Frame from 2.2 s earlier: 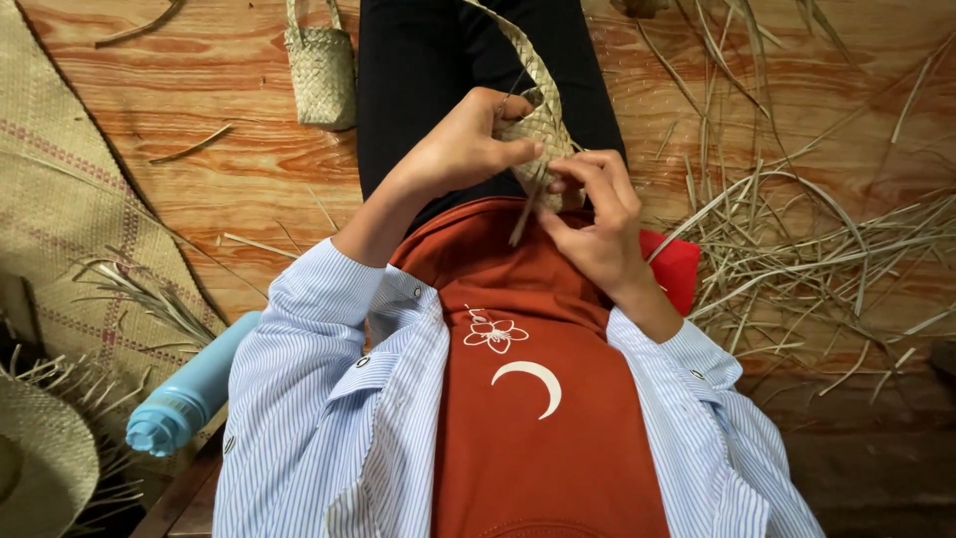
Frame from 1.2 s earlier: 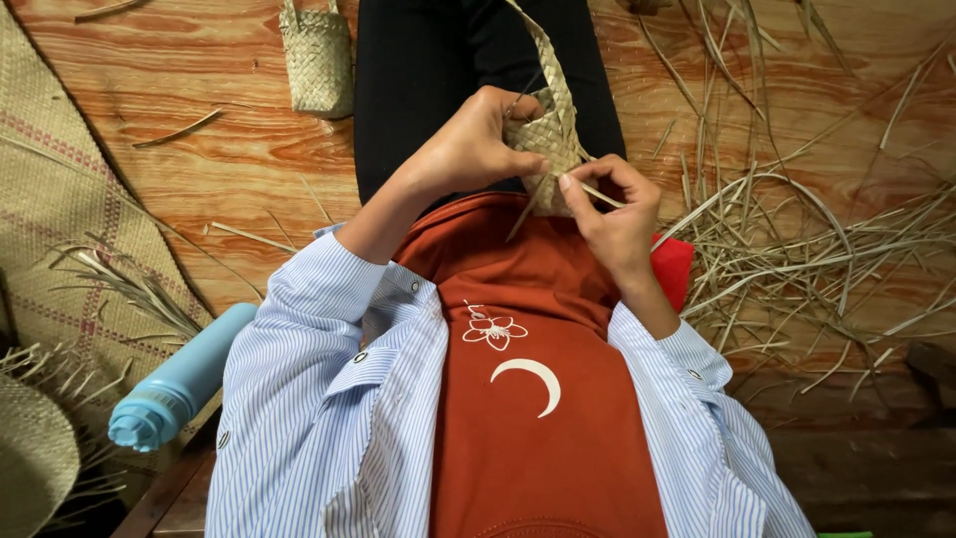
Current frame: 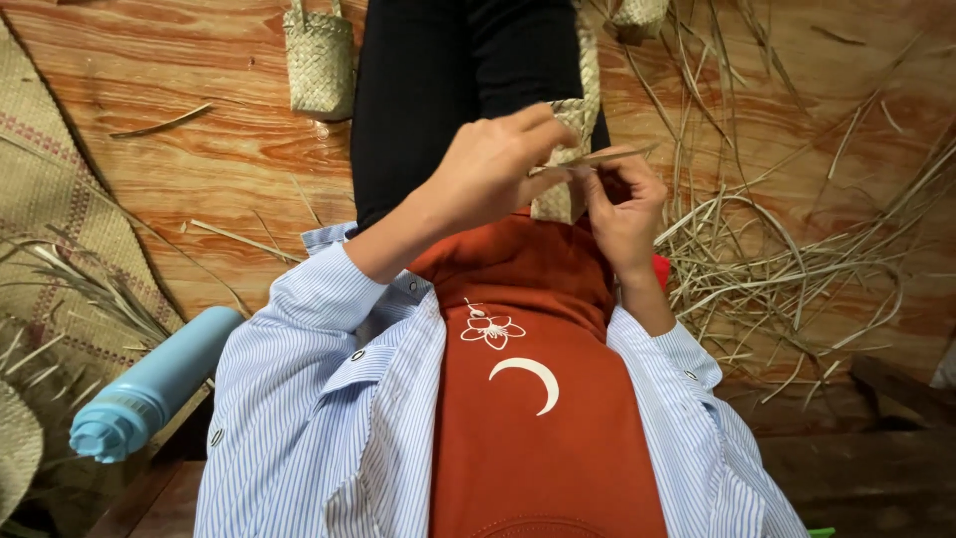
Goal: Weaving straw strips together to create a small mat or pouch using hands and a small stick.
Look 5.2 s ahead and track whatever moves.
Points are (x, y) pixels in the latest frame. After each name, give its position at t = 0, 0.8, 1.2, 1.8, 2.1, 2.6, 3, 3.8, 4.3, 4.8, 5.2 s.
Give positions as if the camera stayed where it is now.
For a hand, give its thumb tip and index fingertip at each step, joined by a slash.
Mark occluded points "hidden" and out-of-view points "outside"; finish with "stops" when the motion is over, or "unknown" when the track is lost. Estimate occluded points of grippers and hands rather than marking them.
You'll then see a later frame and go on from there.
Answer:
woven straw pouch with braided handle: (562, 161) (564, 168) (563, 167) (563, 168) (565, 170) (564, 174) (551, 180) (559, 162) (573, 161) (582, 150) (586, 156)
thin dark weaving stick: (536, 97) (540, 81) (492, 85) hidden hidden hidden hidden hidden hidden hidden hidden
left hand: (554, 170)/(559, 145) (564, 138)/(558, 141) (542, 139)/(533, 137) (525, 168)/(522, 171) (523, 177)/(536, 179) (519, 164)/(531, 177) (547, 183)/(579, 121) (531, 146)/(555, 103) (553, 162)/(577, 111) (573, 153)/(580, 97) (577, 158)/(585, 97)
right hand: (576, 167)/(583, 172) (576, 178)/(578, 114) (586, 185)/(589, 166) (579, 180)/(589, 169) (580, 181)/(591, 173) (580, 188)/(592, 180) (583, 204)/(588, 176) (645, 158)/(653, 147) (607, 176)/(608, 161) (579, 172)/(592, 152) (654, 142)/(642, 129)

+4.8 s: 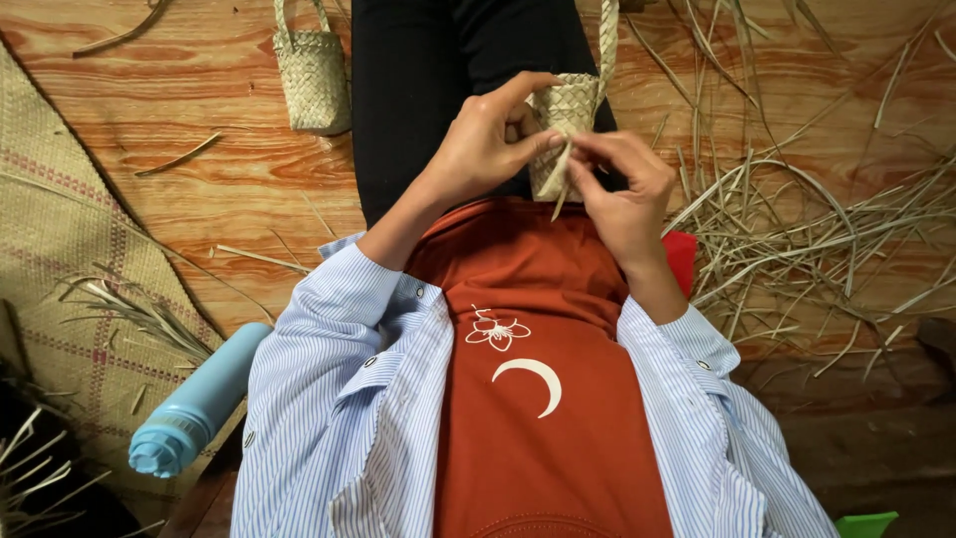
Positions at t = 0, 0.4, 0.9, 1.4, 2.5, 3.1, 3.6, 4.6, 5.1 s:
left hand: (556, 142)/(557, 84) (560, 146)/(562, 82) (558, 138)/(556, 86) (553, 142)/(557, 129) (542, 170)/(557, 132) (524, 177)/(550, 138) (564, 126)/(553, 78) (563, 145)/(578, 112) (560, 148)/(569, 132)
right hand: (563, 161)/(573, 139) (637, 122)/(625, 110) (621, 105)/(648, 93) (602, 103)/(593, 89) (598, 121)/(602, 119) (589, 128)/(585, 112) (586, 127)/(589, 103) (602, 130)/(593, 114) (595, 133)/(600, 116)

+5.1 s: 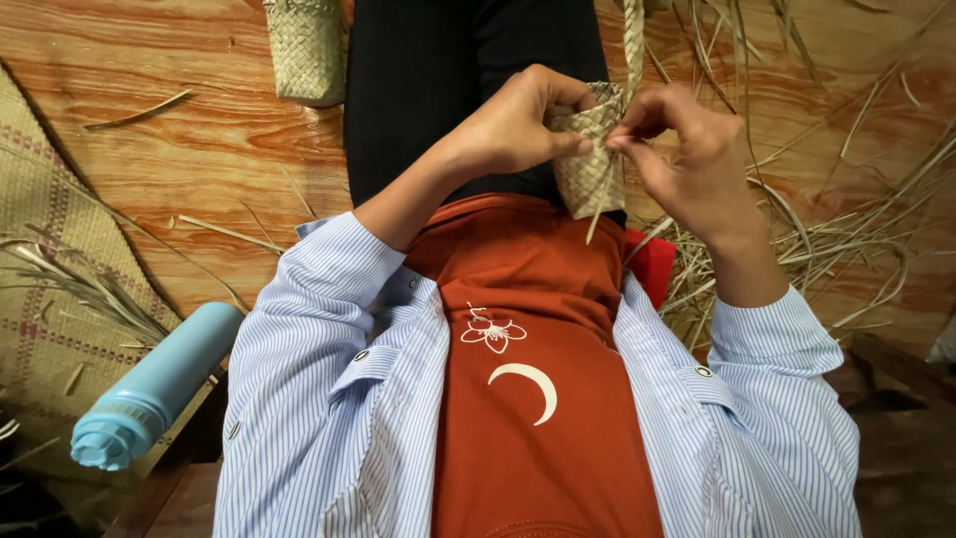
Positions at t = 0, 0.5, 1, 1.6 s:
left hand: (579, 151)/(591, 134) (581, 136)/(596, 120) (578, 144)/(592, 123) (589, 135)/(572, 141)
right hand: (617, 138)/(626, 122) (609, 145)/(643, 105) stops

